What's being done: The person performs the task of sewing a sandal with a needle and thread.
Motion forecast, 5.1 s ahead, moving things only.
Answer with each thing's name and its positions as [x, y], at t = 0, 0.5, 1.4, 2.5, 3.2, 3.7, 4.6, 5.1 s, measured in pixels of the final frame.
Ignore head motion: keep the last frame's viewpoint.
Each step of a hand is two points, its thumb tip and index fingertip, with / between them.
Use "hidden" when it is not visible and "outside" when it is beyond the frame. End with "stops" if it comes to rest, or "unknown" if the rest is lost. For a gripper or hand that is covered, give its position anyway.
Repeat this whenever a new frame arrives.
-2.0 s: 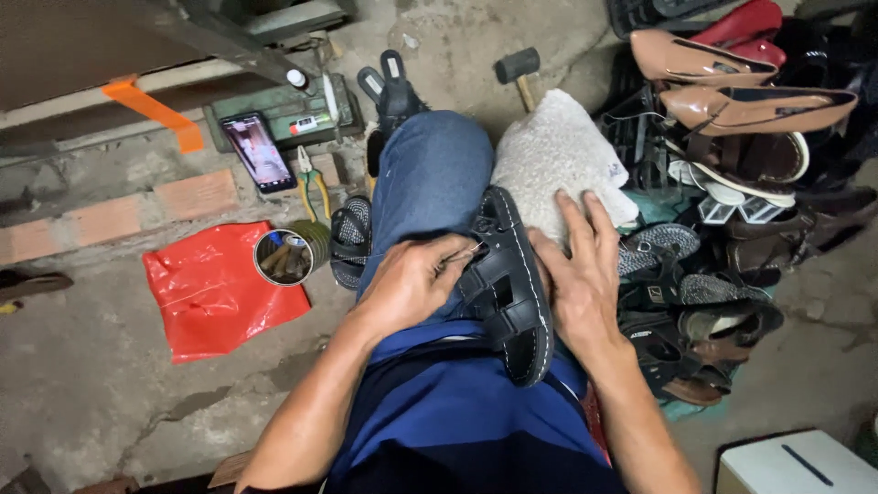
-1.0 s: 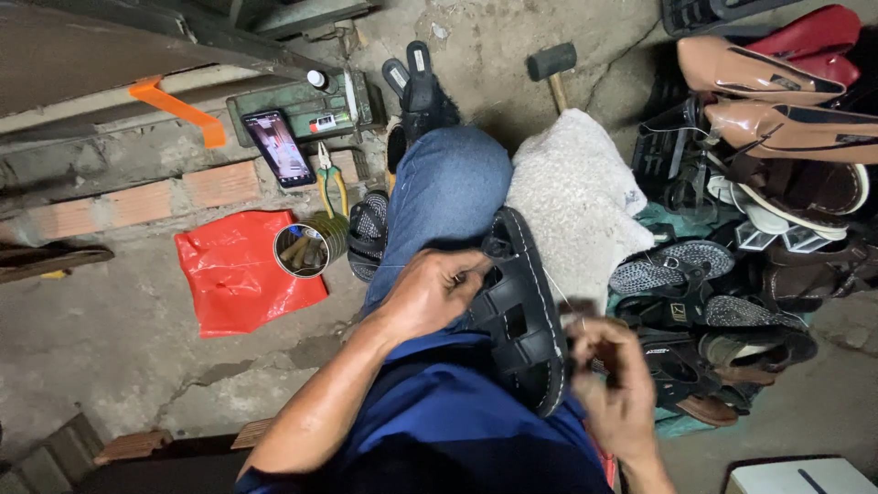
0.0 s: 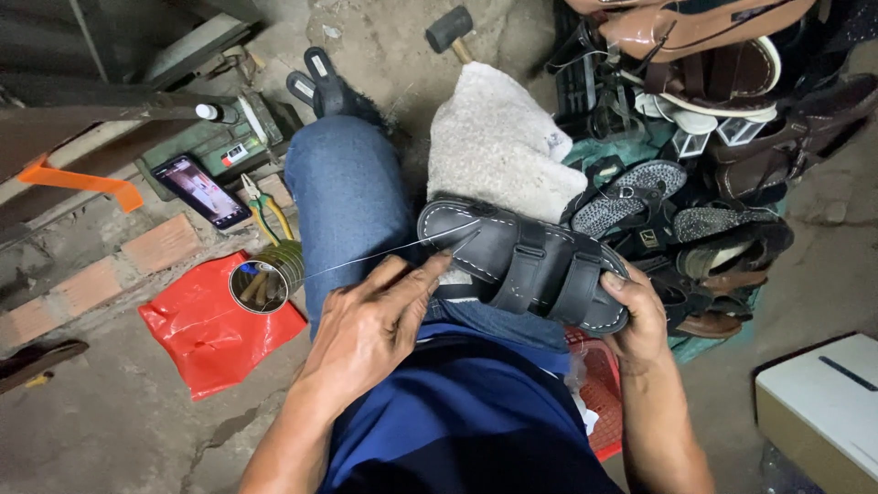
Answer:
black sandal with white stitching: [524, 266] [525, 265] [510, 271] [419, 303] [408, 298] [417, 296] [423, 288] [422, 288]
sewing awl needle: [454, 248] [463, 241] [419, 248] [369, 247] [361, 252] [367, 251] [381, 255] [320, 292]
white thread: [377, 255] [377, 255] [377, 255] [377, 255] [449, 244] [453, 232] [447, 241] [354, 277]
left hand: [423, 292]/[445, 255] [432, 284]/[455, 243] [418, 254]/[435, 239] [376, 258]/[379, 266] [366, 264]/[369, 266] [362, 268]/[373, 275] [404, 275]/[384, 264] [355, 303]/[308, 317]
right hand: [608, 279]/[581, 263] [612, 281]/[582, 265] [509, 368]/[517, 258] [519, 247]/[536, 234] [443, 270]/[438, 218] [477, 236]/[471, 216] [462, 265]/[443, 248] [467, 245]/[447, 238]

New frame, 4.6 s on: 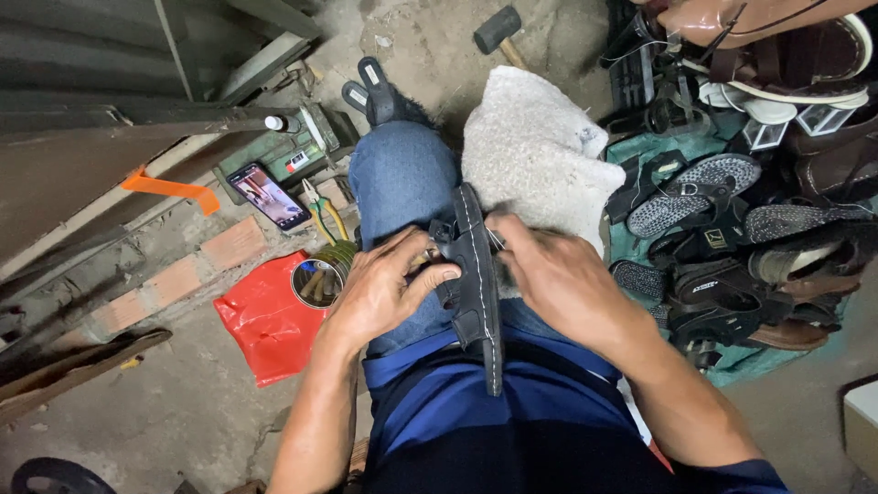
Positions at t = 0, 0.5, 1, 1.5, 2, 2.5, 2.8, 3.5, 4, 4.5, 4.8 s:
black sandal with white stitching: [473, 285] [471, 285] [467, 282] [472, 289] [509, 276] [531, 260] [545, 259] [538, 257] [545, 260] [513, 272] [516, 277]
sewing awl needle: [432, 252] [374, 289] [376, 290] [416, 273] [437, 289] [464, 235] [485, 235] [482, 247] [456, 246] [231, 370] [197, 394]
white thread: [495, 240] [409, 264] [407, 249] [412, 247] [429, 252] [457, 227] [477, 221] [478, 228] [371, 282] [381, 283] [355, 306]
left hand: [454, 273]/[435, 261] [406, 300]/[362, 312] [391, 292]/[393, 319] [406, 269]/[409, 250] [465, 297]/[437, 315] [449, 244]/[436, 250] [467, 229]/[471, 215] [457, 241]/[459, 223] [479, 237]/[476, 232] [259, 353]/[259, 351] [218, 383]/[219, 384]
right hand: [511, 263]/[493, 246] [518, 243]/[498, 235] [542, 337]/[531, 337] [483, 363]/[513, 273] [549, 313]/[539, 270] [594, 283]/[584, 290] [605, 280]/[601, 289] [605, 279]/[600, 289] [607, 290]/[604, 300] [540, 341]/[548, 307] [651, 283]/[644, 291]

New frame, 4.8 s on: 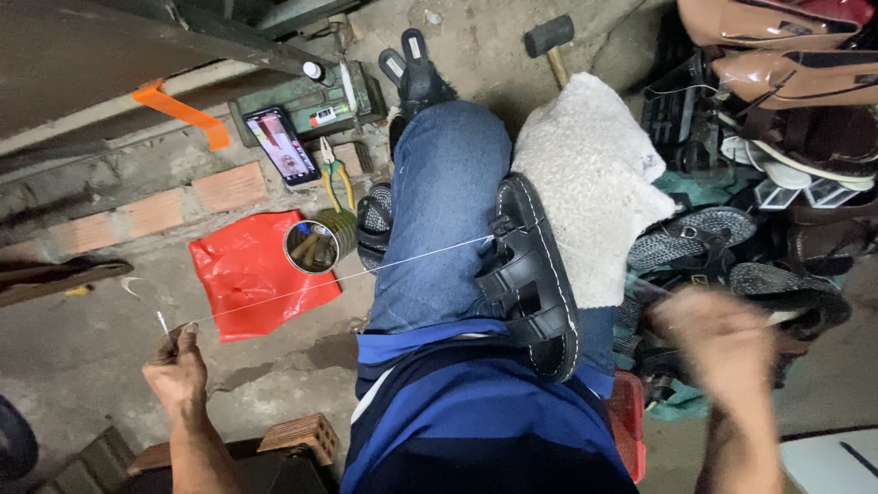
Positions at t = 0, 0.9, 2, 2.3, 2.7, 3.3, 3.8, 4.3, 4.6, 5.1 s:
black sandal with white stitching: [535, 277] [536, 274] [539, 272] [556, 278] [589, 277] [586, 280] [592, 284] [576, 296] [575, 290] [512, 291]
sewing awl needle: [167, 333] [492, 248] [489, 247] [485, 241] [551, 267] [571, 250] [571, 247] [539, 248] [532, 240] [472, 235]
white thread: [350, 276] [439, 188] [444, 173] [486, 193] stops
left hand: [192, 326]/[192, 327] [489, 245]/[495, 224] [513, 248]/[516, 234] [459, 268]/[475, 235] [508, 297]/[537, 271] [535, 286]/[564, 252] [530, 284]/[566, 248] [520, 253]/[555, 240] [526, 245]/[546, 239] [475, 251]/[492, 247]
right hand: [670, 308]/[660, 314] [558, 249]/[562, 244] [602, 341]/[598, 315] [613, 338]/[621, 356] [692, 306]/[683, 324] [695, 307]/[677, 316] [682, 338]/[669, 293] [609, 371]/[650, 292] [607, 363]/[637, 285] [490, 390]/[540, 308]

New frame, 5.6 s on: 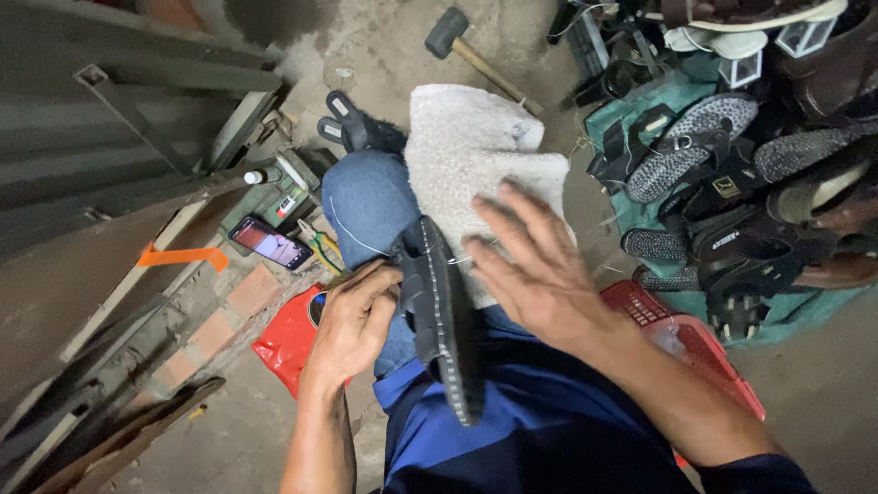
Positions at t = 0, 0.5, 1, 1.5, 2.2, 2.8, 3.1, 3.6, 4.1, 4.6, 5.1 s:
black sandal with white stitching: [439, 316] [445, 293] [450, 287] [448, 284] [452, 288] [450, 288] [450, 288] [515, 259] [535, 251] [535, 250] [528, 255]
sewing awl needle: [395, 274] [392, 270] [400, 274] [405, 271] [399, 287] [379, 310] [355, 322] [414, 267] [456, 240] [268, 385] [256, 385]
white thread: [351, 236] [452, 249] [459, 251] [343, 228] [437, 243] [367, 280] [352, 274] [404, 262] [421, 231] [364, 305] [422, 280]
left hand: [383, 294]/[402, 289] [418, 298]/[410, 287] [426, 293]/[410, 280] [428, 291]/[409, 286] [440, 287]/[397, 302] [395, 315]/[381, 344] [370, 319]/[381, 324] [406, 277]/[413, 262] [437, 249]/[443, 247] [281, 393]/[284, 404] [263, 370]/[256, 367]
right hand: [469, 270]/[470, 241] [480, 260]/[462, 254] [484, 265]/[463, 232] [488, 265]/[434, 237] [461, 252]/[451, 226] [501, 294]/[479, 301] [538, 418]/[538, 401] [593, 284]/[608, 305] [596, 272]/[607, 290] [613, 273]/[635, 296] [603, 275]/[619, 295]

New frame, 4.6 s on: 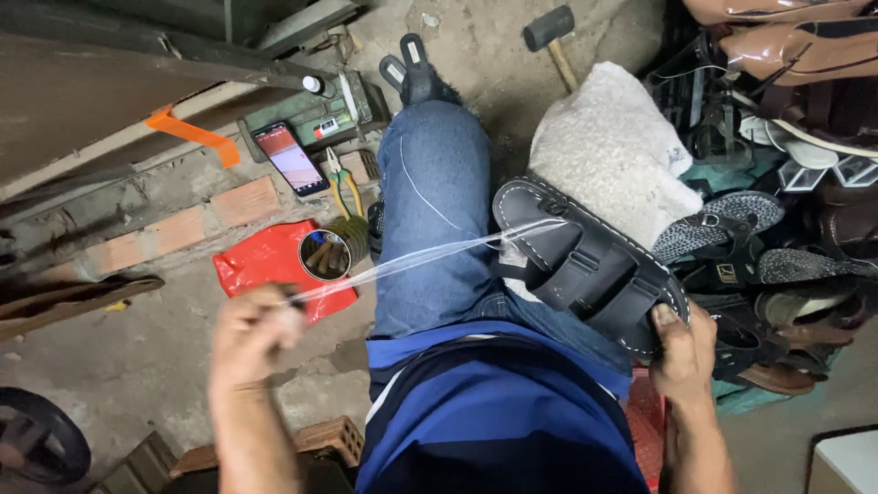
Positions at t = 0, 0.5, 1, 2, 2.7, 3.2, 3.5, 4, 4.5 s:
black sandal with white stitching: [587, 265] [582, 267] [577, 269] [560, 281] [588, 272] [595, 275] [597, 274] [598, 276] [589, 279]
sewing awl needle: [285, 302] [241, 298] [498, 257] [498, 261] [542, 261] [568, 248] [572, 247] [537, 251] [536, 239]
white thread: [418, 257] [450, 253] [396, 266] [675, 262] [473, 249] [473, 249] [473, 249] [473, 249] hidden
left hand: [298, 315]/[295, 327] [255, 285]/[247, 278] [494, 266]/[509, 252] [497, 264]/[522, 254] [496, 299]/[526, 268] [525, 291]/[559, 251] [529, 290]/[563, 251] [522, 264]/[536, 261] [526, 256]/[546, 251]
right hand: [661, 311]/[672, 338] [655, 310]/[661, 333] [624, 340]/[621, 322] [804, 260]/[784, 292] [677, 293]/[660, 289] [688, 290]/[674, 289] [684, 294]/[664, 276] [632, 350]/[656, 275] [622, 346]/[634, 273]

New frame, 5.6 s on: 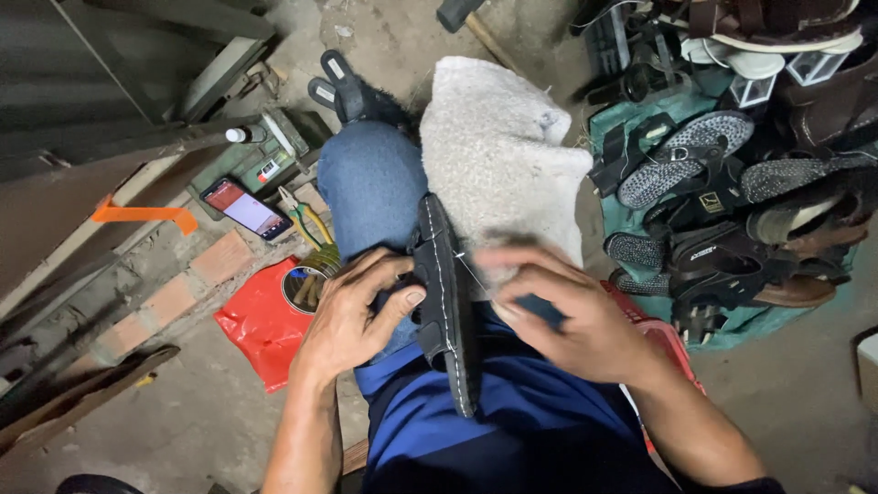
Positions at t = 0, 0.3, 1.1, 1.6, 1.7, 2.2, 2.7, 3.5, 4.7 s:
black sandal with white stitching: [444, 302] [448, 298] [439, 294] [441, 294] [441, 294] [459, 289] [508, 273] [501, 273] [477, 288]
sewing awl needle: [406, 277] [410, 272] [334, 311] [352, 306] [353, 309] [396, 337] [449, 272] [376, 326] [376, 272]
white thread: [472, 272] [468, 249] [377, 286] [383, 265] [381, 267] [319, 320] [444, 251] [425, 280] [417, 285]
left hand: [420, 292]/[415, 272] [432, 287]/[421, 268] [377, 313]/[332, 337] [365, 307]/[367, 330] [372, 307]/[385, 281] [399, 324]/[384, 350] [426, 263]/[426, 264] [359, 348]/[367, 350] [391, 300]/[389, 267]
right hand: [501, 306]/[497, 302] [488, 260]/[475, 252] [465, 258]/[458, 253] [547, 420]/[530, 430] [493, 448]/[478, 379] [489, 351]/[489, 291] [578, 303]/[568, 311] [561, 319]/[549, 316] [543, 374]/[541, 288]

